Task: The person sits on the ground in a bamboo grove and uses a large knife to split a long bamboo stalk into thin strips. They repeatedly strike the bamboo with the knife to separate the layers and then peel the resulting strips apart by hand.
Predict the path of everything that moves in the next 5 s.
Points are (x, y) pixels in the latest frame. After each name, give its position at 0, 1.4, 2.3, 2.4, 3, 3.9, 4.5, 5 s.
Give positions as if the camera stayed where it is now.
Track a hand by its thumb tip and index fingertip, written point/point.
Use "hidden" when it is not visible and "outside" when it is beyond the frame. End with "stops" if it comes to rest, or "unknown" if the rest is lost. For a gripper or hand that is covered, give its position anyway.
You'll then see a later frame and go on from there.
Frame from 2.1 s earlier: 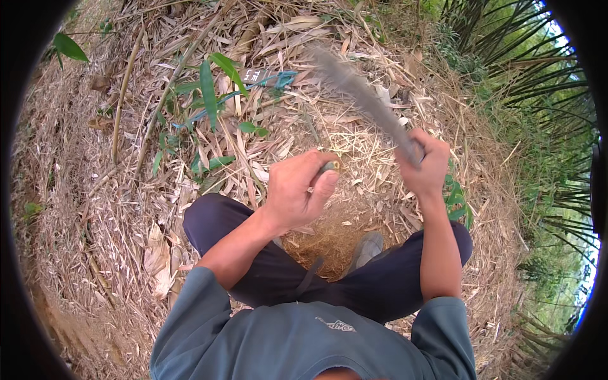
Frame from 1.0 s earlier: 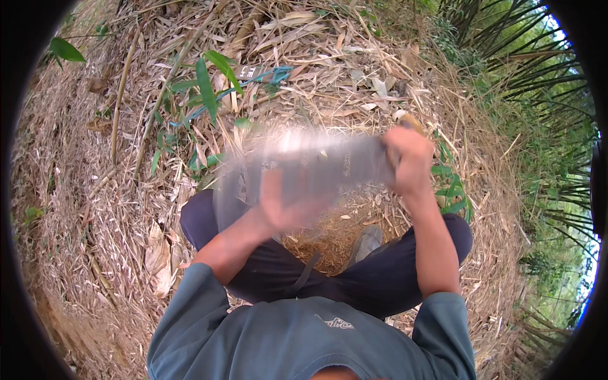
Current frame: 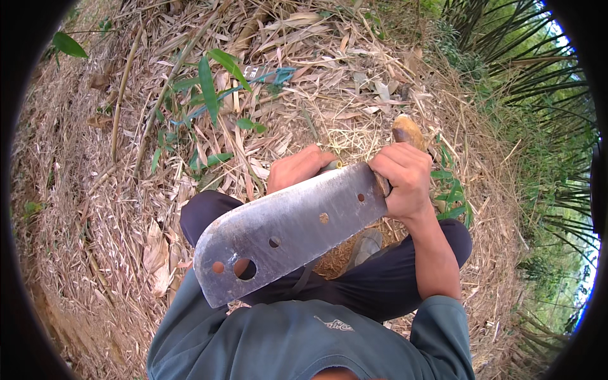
large knife with wooden handle: (318, 218) (429, 90) (399, 167) (390, 171) (367, 174) stops
short green bamboo stick: (333, 164) (305, 174) (297, 189) stops
long pale bamboo strip: hidden hidden hidden hidden (395, 65) (382, 46) (398, 56) (456, 87)
left hand: (337, 175)/(333, 162) (308, 144)/(312, 148) (285, 181)/(277, 173) (283, 182)/(275, 174) (253, 222)/(243, 212) (257, 238)/(248, 226) (264, 222)/(256, 210) (294, 115)/(299, 102)
right hand: (367, 181)/(377, 170) (416, 115)/(415, 128) (402, 186)/(409, 186) (393, 189)/(401, 187) (385, 97)/(386, 99) (378, 74)/(383, 76) (413, 85)/(411, 85) (491, 150)/(484, 138)

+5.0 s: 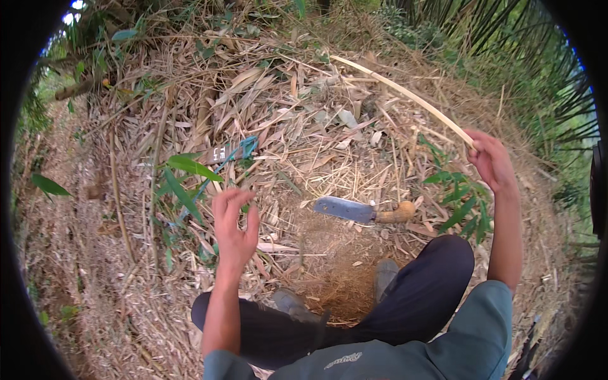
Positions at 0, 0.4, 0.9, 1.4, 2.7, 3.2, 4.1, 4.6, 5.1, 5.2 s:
long pale bamboo strip: (409, 93) (340, 166) (273, 272) (219, 222) (208, 212) (194, 227) (197, 226) (216, 211) (299, 187) (292, 187)
left hand: (253, 210)/(251, 196) (238, 177)/(242, 168) (292, 195)/(304, 192) (227, 169)/(234, 151) (128, 205)/(143, 174) (118, 217)/(131, 220) (130, 214)/(146, 219) (156, 194)/(175, 191) (254, 196)/(241, 194) (261, 195)/(243, 199)
right hand: (474, 142)/(462, 132) (471, 217)/(460, 192) (323, 347)/(310, 362) (324, 312)/(310, 295) (318, 221)/(340, 238) (310, 208)/(331, 211) (314, 208)/(334, 215) (292, 213)/(306, 211) (304, 187)/(331, 176) (307, 184)/(335, 174)

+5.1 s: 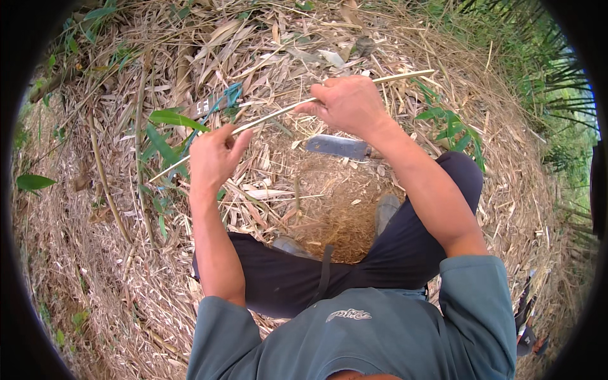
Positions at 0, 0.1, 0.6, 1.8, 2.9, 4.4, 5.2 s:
long pale bamboo strip: (295, 106) (287, 108) (305, 115) (252, 106) (259, 52) (180, 100) (213, 108)
thin greenish bamboo stick with string loop: hidden hidden hidden hidden (209, 86) (173, 98) (170, 117)
left hand: (247, 128)/(232, 130) (253, 127)/(234, 136) (279, 132)/(266, 145) (229, 107)/(251, 105) (238, 108)/(244, 103) (188, 105)/(194, 93) (194, 114)/(201, 111)
right hand: (299, 110)/(326, 100) (302, 108)/(329, 99) (318, 111)/(342, 107) (290, 142)/(295, 153) (317, 111)/(330, 148) (299, 151)/(328, 176) (297, 140)/(327, 163)

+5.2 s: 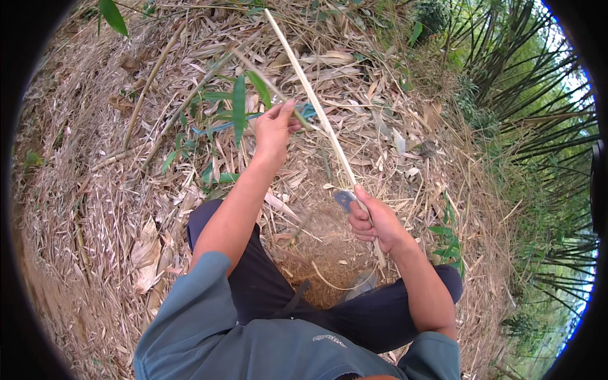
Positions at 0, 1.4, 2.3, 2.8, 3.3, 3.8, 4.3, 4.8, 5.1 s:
large knife with wooden handle: (346, 201) (346, 201) (401, 236) (477, 187) (331, 186) (327, 183) (327, 185) (351, 163) (362, 170)
long pale bamboo strip: (321, 114) (319, 178) (285, 176) (281, 172) (279, 168) (281, 169) (280, 166) (304, 166) (306, 168)
left hand: (293, 103)/(296, 105) (299, 181)/(289, 181) (286, 177)/(276, 173) (302, 175)/(298, 177) (298, 175)/(294, 175) (297, 174)/(294, 171) (263, 160)/(272, 153) (310, 172)/(317, 163) (331, 165)/(329, 153)
right hand: (360, 185)/(369, 216) (445, 174)/(457, 167) (415, 256)/(419, 249) (468, 237)/(469, 230) (327, 224)/(330, 229) (325, 222)/(329, 229) (324, 223)/(326, 227) (336, 204)/(346, 197) (337, 201)/(342, 200)

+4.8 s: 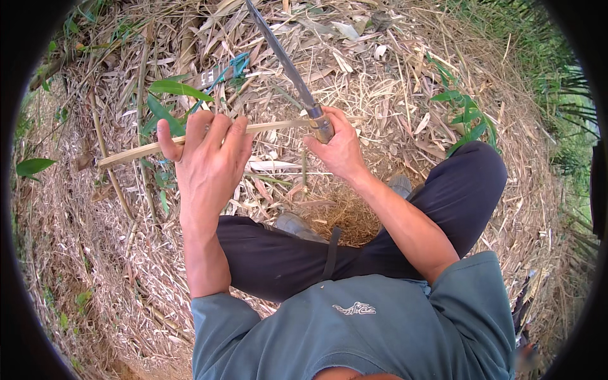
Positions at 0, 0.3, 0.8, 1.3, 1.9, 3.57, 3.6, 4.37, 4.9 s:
large knife with wooden handle: (299, 85) (317, 84) (333, 70) (334, 100) (327, 127) (325, 124) (324, 123) (323, 129) (409, 80)
long pale bamboo strip: (242, 129) (241, 132) (240, 84) (224, 112) (235, 108) (235, 113) (235, 113) (244, 104) (246, 117)
left hand: (244, 135)/(243, 122) (242, 121)/(218, 118) (150, 82)/(187, 69) (149, 118)/(196, 105) (167, 105)/(211, 109) (161, 108)/(202, 109) (161, 107)/(201, 109) (189, 80)/(212, 103) (181, 93)/(206, 107)
right hand: (308, 138)/(315, 124) (311, 132)/(317, 127) (317, 117)/(322, 117) (335, 157)/(337, 154) (332, 163)/(337, 162) (332, 163)/(336, 164) (331, 164)/(336, 164) (334, 153)/(336, 154) (359, 121)/(364, 121)

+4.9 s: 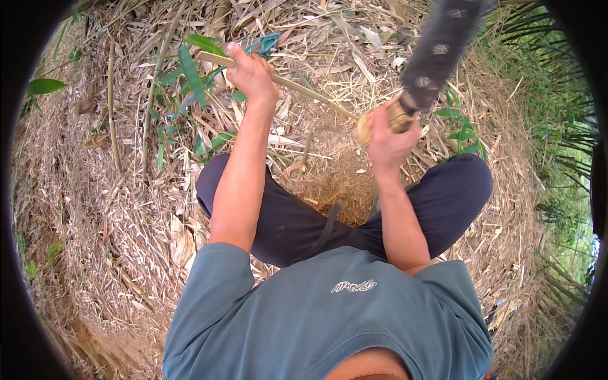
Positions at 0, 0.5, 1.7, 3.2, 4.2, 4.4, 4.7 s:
large knife with wooden handle: (427, 76) (347, 107) (338, 104) (363, 137) (357, 139) stops
long pale bamboo strip: (280, 81) (285, 77) (285, 74) (251, 74) (332, 77) (334, 78) (339, 88)
left hand: (230, 44)/(247, 62) (238, 41)/(250, 63) (214, 52)/(253, 59) (129, 91)/(169, 78) (330, 82)/(312, 81) (335, 82)/(316, 85) (339, 90)/(325, 90)
right hand: (377, 105)/(381, 107) (336, 144)/(338, 146) (334, 142)/(339, 147) (349, 150)/(369, 150) (347, 80)/(361, 80) (344, 78)/(360, 79) (348, 88)/(361, 90)

